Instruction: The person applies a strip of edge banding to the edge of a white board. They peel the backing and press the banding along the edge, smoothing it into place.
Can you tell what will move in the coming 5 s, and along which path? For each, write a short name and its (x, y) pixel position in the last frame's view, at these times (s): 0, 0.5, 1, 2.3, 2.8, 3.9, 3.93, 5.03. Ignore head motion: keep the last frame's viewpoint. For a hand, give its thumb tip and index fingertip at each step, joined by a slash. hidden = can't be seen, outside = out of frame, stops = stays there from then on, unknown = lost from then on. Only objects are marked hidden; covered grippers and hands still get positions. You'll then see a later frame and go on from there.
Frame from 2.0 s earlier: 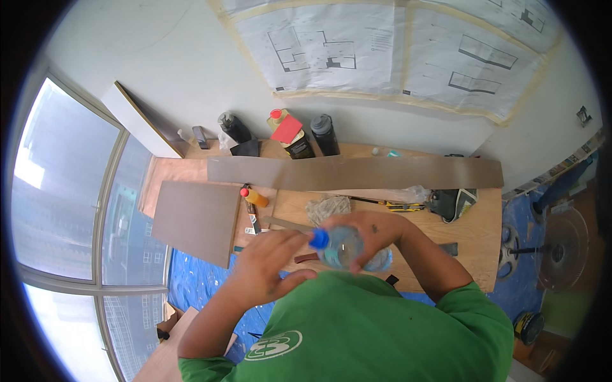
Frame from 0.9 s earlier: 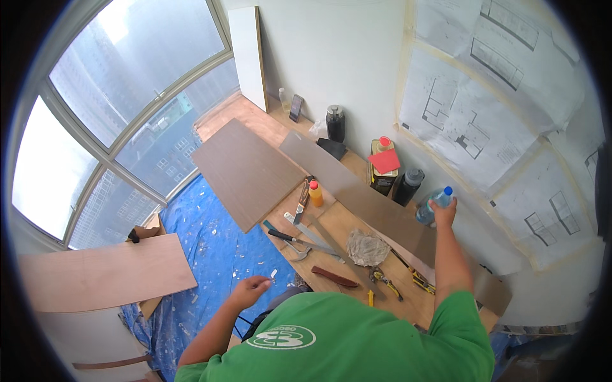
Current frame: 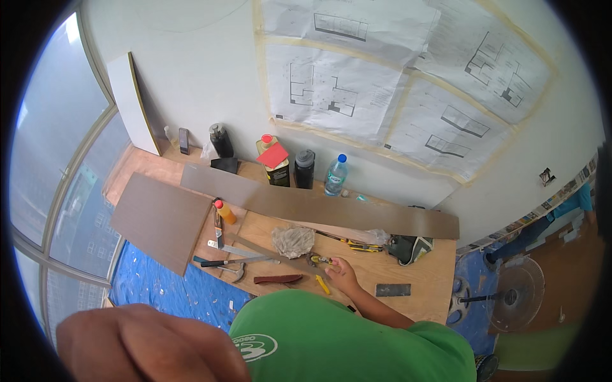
right hand: (325, 270)/(331, 259) (321, 267)/(324, 258) (329, 278)/(331, 274) (311, 308)/(315, 306) (290, 310)/(296, 307) (270, 315)/(275, 308) (269, 316)/(274, 309) (214, 279)/(220, 279)

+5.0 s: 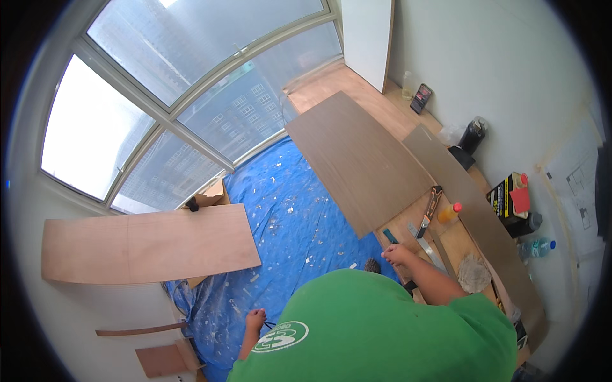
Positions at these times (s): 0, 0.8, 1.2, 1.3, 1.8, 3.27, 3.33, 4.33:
left hand: (264, 308)/(264, 311) (266, 306)/(265, 309) (268, 295)/(267, 300) (265, 282)/(264, 287) (246, 267)/(247, 271) (241, 181)/(243, 185) (246, 172)/(248, 176) (303, 146)/(308, 149)
right hand: (379, 254)/(383, 257) (379, 250)/(383, 254) (380, 252)/(378, 251) (377, 250)/(376, 248) (365, 230)/(365, 232) (351, 174)/(353, 176) (355, 177)/(356, 179) (329, 208)/(332, 212)

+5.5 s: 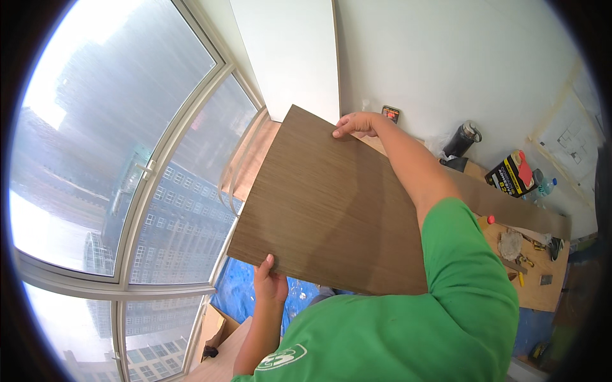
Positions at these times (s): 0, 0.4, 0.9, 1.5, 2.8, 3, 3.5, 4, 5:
brown wood-grain panel: (335, 210) (345, 195) (380, 135) (324, 75) (416, 73) (419, 68) (415, 67) (417, 65) (412, 67)
left hand: (270, 257)/(263, 242) (285, 256)/(270, 234) (336, 222)/(295, 150) (180, 4)/outside (355, 6)/(357, 4) (361, 3)/(362, 0) (366, 0)/(363, 1) (367, 0)/(362, 2) (303, 196)/(299, 197)
right hand: (334, 136)/(337, 129) (367, 110)/(361, 109) (506, 72)/(487, 59) (458, 18)/(445, 14) (496, 69)/(497, 69) (494, 68)/(496, 70) (486, 57)/(488, 63) (483, 53)/(485, 60) (396, 264)/(395, 268)

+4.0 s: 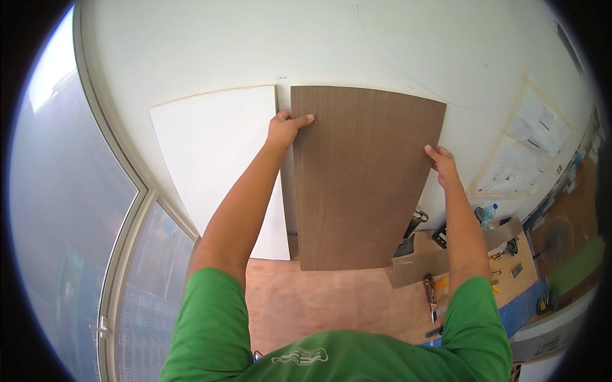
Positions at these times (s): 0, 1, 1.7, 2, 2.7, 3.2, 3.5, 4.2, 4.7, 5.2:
left hand: (312, 116)/(302, 116) (275, 328)/(270, 328) (305, 353)/(300, 351) (300, 352)/(297, 351) (233, 318)/(231, 319) (208, 299)/(200, 296) (212, 308)/(200, 301) (204, 306)/(196, 300) (196, 312)/(186, 304) (195, 307)/(188, 302)
right hand: (426, 144)/(425, 148) (388, 348)/(389, 350) (392, 325)/(394, 326) (380, 335)/(380, 334) (366, 350)/(367, 351) (358, 357)/(360, 357) (349, 360)/(352, 362) (364, 358)/(365, 360) stops

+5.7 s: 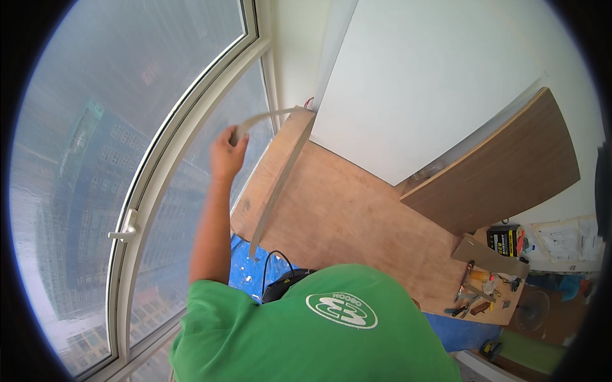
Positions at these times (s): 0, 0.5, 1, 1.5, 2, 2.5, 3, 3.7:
white board: (421, 81) (421, 81) (421, 81) (421, 81) (421, 81) (421, 81) (409, 71) (409, 88)
brown edge banding strip: (241, 129) (123, 37) (241, 86) (498, 284) (529, 323) (502, 336) (510, 322) (521, 289)
left hand: (244, 134)/(234, 127) (142, 31)/(120, 26) unknown
right hand: (398, 301)/(396, 303) (396, 301)/(395, 303) (394, 293)/(393, 297) (400, 304)/(395, 271) (535, 350)/(553, 285) (541, 347)/(554, 315) (542, 337)/(555, 311) (537, 274)/(535, 256)

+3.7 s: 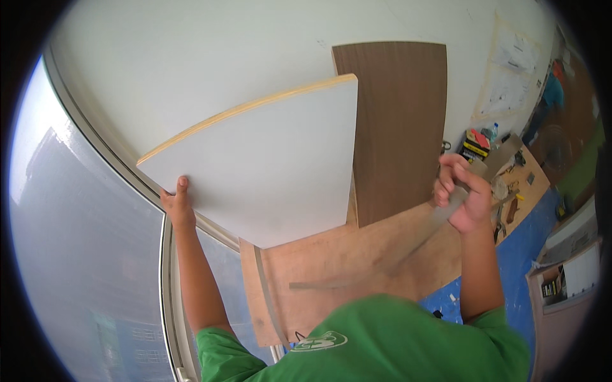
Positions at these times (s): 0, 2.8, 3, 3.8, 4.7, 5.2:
white board: (268, 167) (419, 188) (420, 191) (418, 194) (342, 265) (373, 273)
brown edge banding strip: (457, 196) hidden hidden (538, 97) hidden hidden
left hand: (182, 175)/(169, 173) (380, 231)/(366, 221) (378, 248)/(361, 231) (407, 238)/(348, 196) (263, 280)/(253, 266) (268, 310)/(259, 301)

